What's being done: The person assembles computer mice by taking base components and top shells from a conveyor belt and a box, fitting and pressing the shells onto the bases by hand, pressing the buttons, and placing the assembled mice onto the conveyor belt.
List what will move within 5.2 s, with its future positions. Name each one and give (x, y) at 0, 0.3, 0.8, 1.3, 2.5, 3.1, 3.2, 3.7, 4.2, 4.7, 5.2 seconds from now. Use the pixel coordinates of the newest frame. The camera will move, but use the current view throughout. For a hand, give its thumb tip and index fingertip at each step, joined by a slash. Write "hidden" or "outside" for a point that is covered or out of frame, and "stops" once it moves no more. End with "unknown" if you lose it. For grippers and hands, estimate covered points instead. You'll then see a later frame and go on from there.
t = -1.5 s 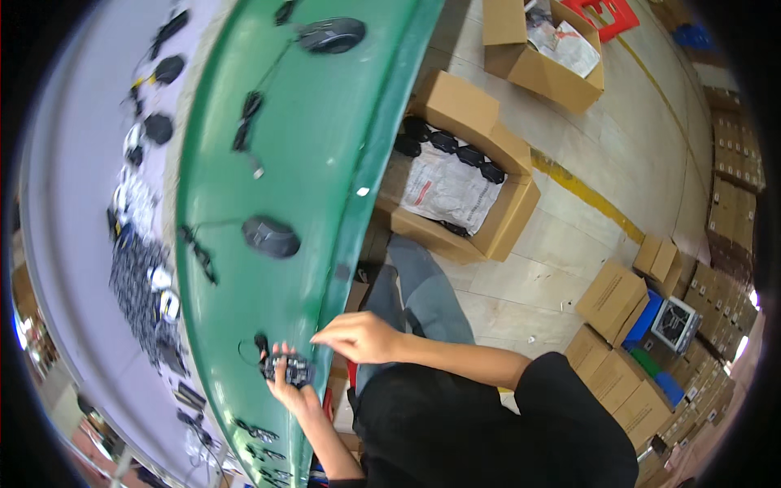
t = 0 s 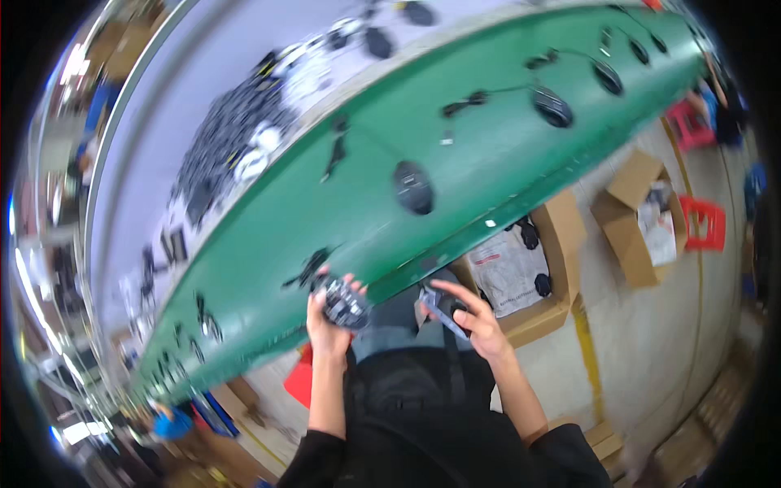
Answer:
wired mouse base with circuit board: (342, 303) (257, 347) (212, 351) (209, 348) (192, 361) (187, 349) (187, 351) (193, 354) (184, 350) (206, 339) (207, 358)
black mouse top shell: (443, 310) (301, 328) (269, 315) (271, 312) (229, 343) (224, 326) (223, 327) (224, 329) (207, 328) (231, 318) (234, 339)
left hand: (320, 293)/(328, 271) (258, 324)/(279, 296) (231, 326)/(232, 300) (221, 335)/(216, 317) (215, 345)/(216, 325) (216, 337)/(210, 316) (217, 333)/(213, 314) (218, 333)/(214, 319) (213, 341)/(210, 325) (217, 315)/(228, 288) (226, 357)/(208, 327)
right hand: (453, 316)/(437, 280) (292, 356)/(278, 313) (262, 348)/(226, 318) (265, 343)/(243, 296) (235, 350)/(221, 322) (235, 336)/(224, 299) (238, 339)/(217, 307) (241, 331)/(220, 311) (238, 334)/(209, 311) (271, 318)/(236, 309) (271, 344)/(247, 295)

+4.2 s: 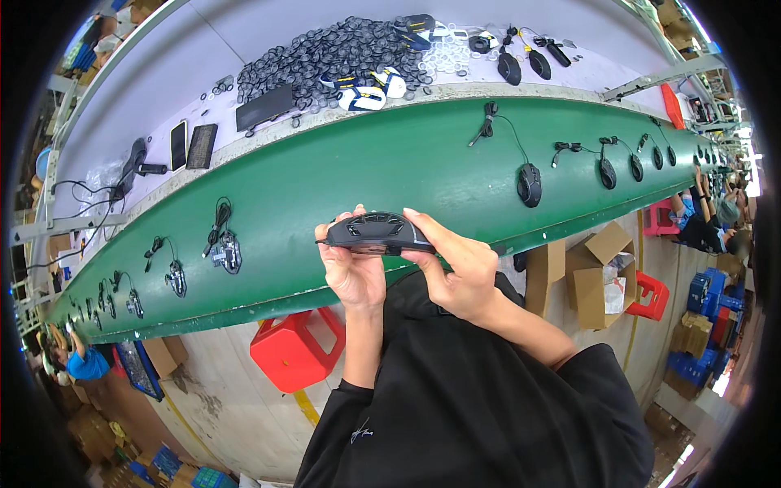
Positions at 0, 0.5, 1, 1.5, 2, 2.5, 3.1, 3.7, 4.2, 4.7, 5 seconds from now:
wired mouse base with circuit board: (378, 245) (394, 242) (373, 272) (365, 296) (372, 290) (394, 222) (480, 194) (488, 199) stops
black mouse top shell: (378, 229) (398, 230) (379, 263) (369, 286) (372, 286) (393, 216) (479, 193) (487, 197) stops
wired mouse base with circuit board: (228, 253) (228, 253) (228, 253) (228, 253) (228, 253) (228, 253) (256, 242) (344, 258) (347, 253) (359, 266) (353, 267)
left hand: (330, 252)/(331, 230) (359, 220)/(374, 196) (412, 273)/(398, 228) (360, 290)/(381, 254) (375, 301)/(384, 264) (346, 231)/(360, 220) (252, 245)/(244, 254) (339, 254)/(342, 253) (364, 241)/(353, 214) (386, 258)/(363, 218) (384, 259)/(353, 215)
right hand: (410, 250)/(413, 210) (438, 246)/(429, 221) (420, 274)/(421, 213) (414, 300)/(413, 250) (418, 298)/(424, 261) (440, 232)/(446, 194) (478, 206)/(488, 192) (354, 240)/(347, 236) (379, 237)/(376, 218) (404, 252)/(405, 234) (403, 258)/(404, 244)

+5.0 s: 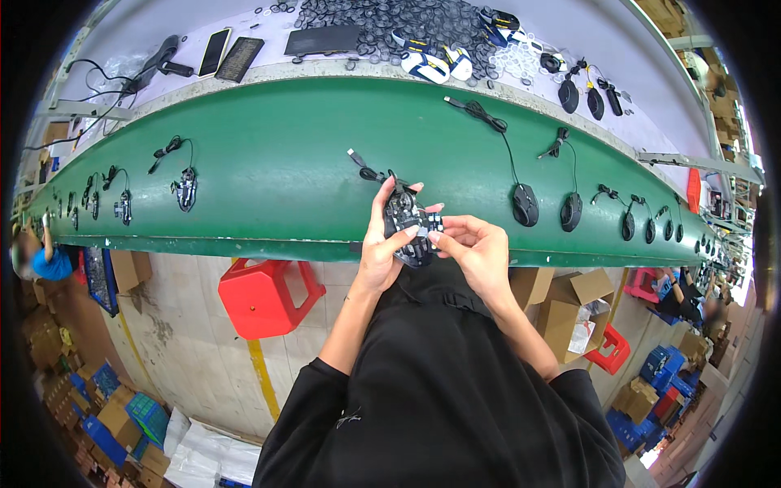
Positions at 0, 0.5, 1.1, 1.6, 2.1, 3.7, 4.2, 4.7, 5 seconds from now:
wired mouse base with circuit board: (408, 227) (403, 223) (398, 225) (392, 225) (385, 224) (302, 230) (329, 221) (275, 235) (251, 241)
left hand: (418, 229)/(396, 175) (416, 226)/(392, 172) (417, 233)/(390, 174) (412, 237)/(390, 175) (407, 237)/(386, 174) (354, 225)/(342, 170) (338, 226)/(322, 164) (330, 245)/(316, 169) (324, 234)/(313, 170)
right hand: (435, 234)/(437, 221) (425, 240)/(430, 226) (423, 241)/(428, 228) (412, 247)/(419, 235) (407, 249)/(415, 235) unknown

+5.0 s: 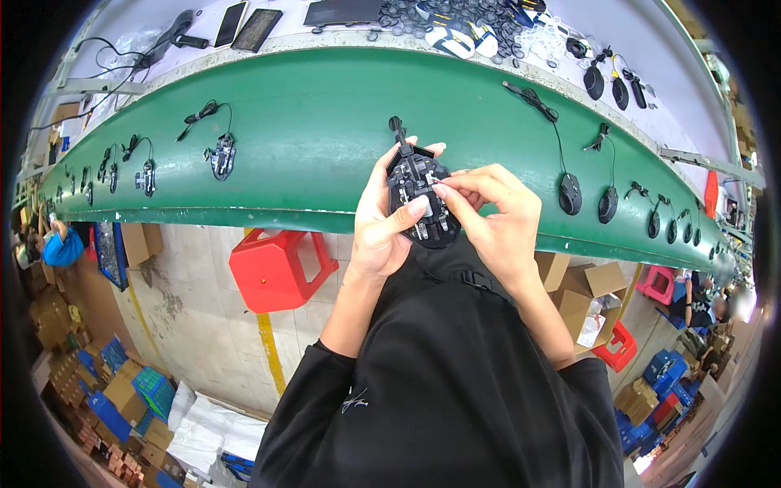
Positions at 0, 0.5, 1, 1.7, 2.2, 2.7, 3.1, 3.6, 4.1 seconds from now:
wired mouse base with circuit board: (422, 199) (403, 200) (410, 203) (420, 210) (426, 187) (444, 224) (455, 212) (460, 187) (468, 194)
black mouse top shell: hidden hidden (502, 298) (502, 298) (501, 301) (591, 299) (543, 229) (486, 184) (490, 185)
left hand: (430, 201)/(407, 139) (424, 217)/(394, 145) (426, 201)/(419, 167) (430, 202)/(423, 183) (437, 180)/(433, 161) (451, 215)/(453, 195) (455, 190)/(467, 169) (454, 171)/(460, 130) (450, 161)/(464, 129)
right hand: (446, 194)/(451, 178) (429, 223)/(427, 205) (475, 261)/(477, 246) (471, 298)/(466, 298) (494, 298)/(488, 295) (564, 310)/(548, 273) (478, 235)/(511, 199) (452, 218)/(486, 165) (469, 222)/(498, 167)

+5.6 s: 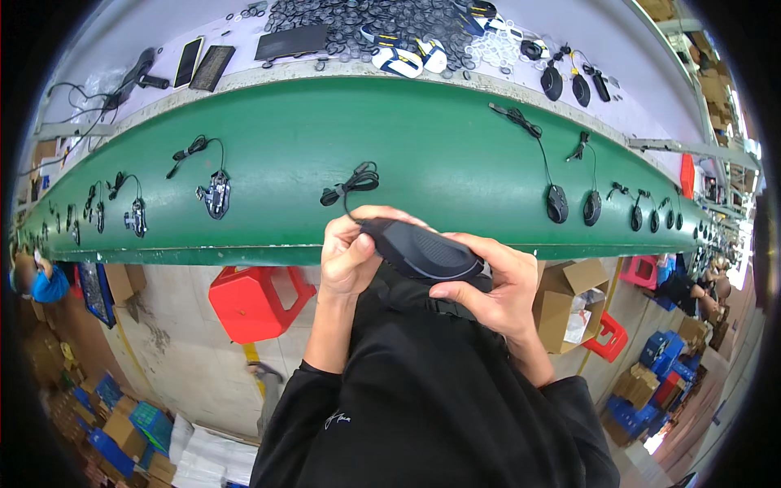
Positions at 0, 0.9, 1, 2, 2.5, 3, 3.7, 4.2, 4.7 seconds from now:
wired mouse base with circuit board: (420, 259) (385, 237) (387, 239) (369, 223) (367, 232) (352, 246) (476, 172) (482, 198) (482, 198)
black mouse top shell: (423, 250) (390, 226) (391, 228) (375, 207) (369, 215) (355, 236) (476, 168) (482, 196) (482, 196)
wired mouse base with circuit board: (217, 195) (217, 195) (217, 195) (217, 195) (217, 195) (217, 195) (217, 195) (245, 193) (303, 204)
left hand: (365, 241)/(401, 209) (370, 249)/(366, 197) (368, 243)/(363, 196) (326, 218)/(332, 180) (349, 224)/(337, 182) (297, 215)/(330, 188) (257, 174)/(256, 177) (238, 183)/(230, 186) (285, 207)/(291, 209)
right hand: (434, 288)/(452, 233) (417, 262)/(423, 208) (411, 260)/(421, 208) (399, 235)/(417, 198) (408, 238)/(406, 200) (380, 273)/(390, 233) (490, 190)/(497, 181) (410, 213)/(416, 206) (311, 207)/(311, 200)

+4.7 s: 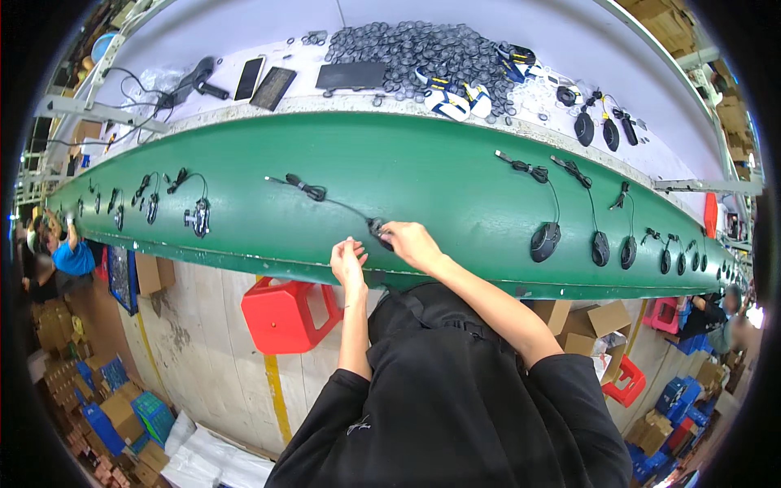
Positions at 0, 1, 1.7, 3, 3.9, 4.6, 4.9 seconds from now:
wired mouse base with circuit board: (382, 233) (420, 245) (423, 249) (399, 247) (385, 244) (387, 248) (380, 252)
left hand: (359, 233)/(362, 236) (431, 244)/(418, 204) (432, 251)/(414, 199) (420, 257)/(387, 186) (385, 260)/(390, 192) (404, 258)/(392, 191) (391, 256)/(386, 198)
right hand: (385, 236)/(386, 231) (452, 233)/(436, 236) (439, 252)/(446, 226) (427, 276)/(439, 251) (406, 271)/(411, 254) (423, 249)/(427, 225) (410, 252)/(410, 241)

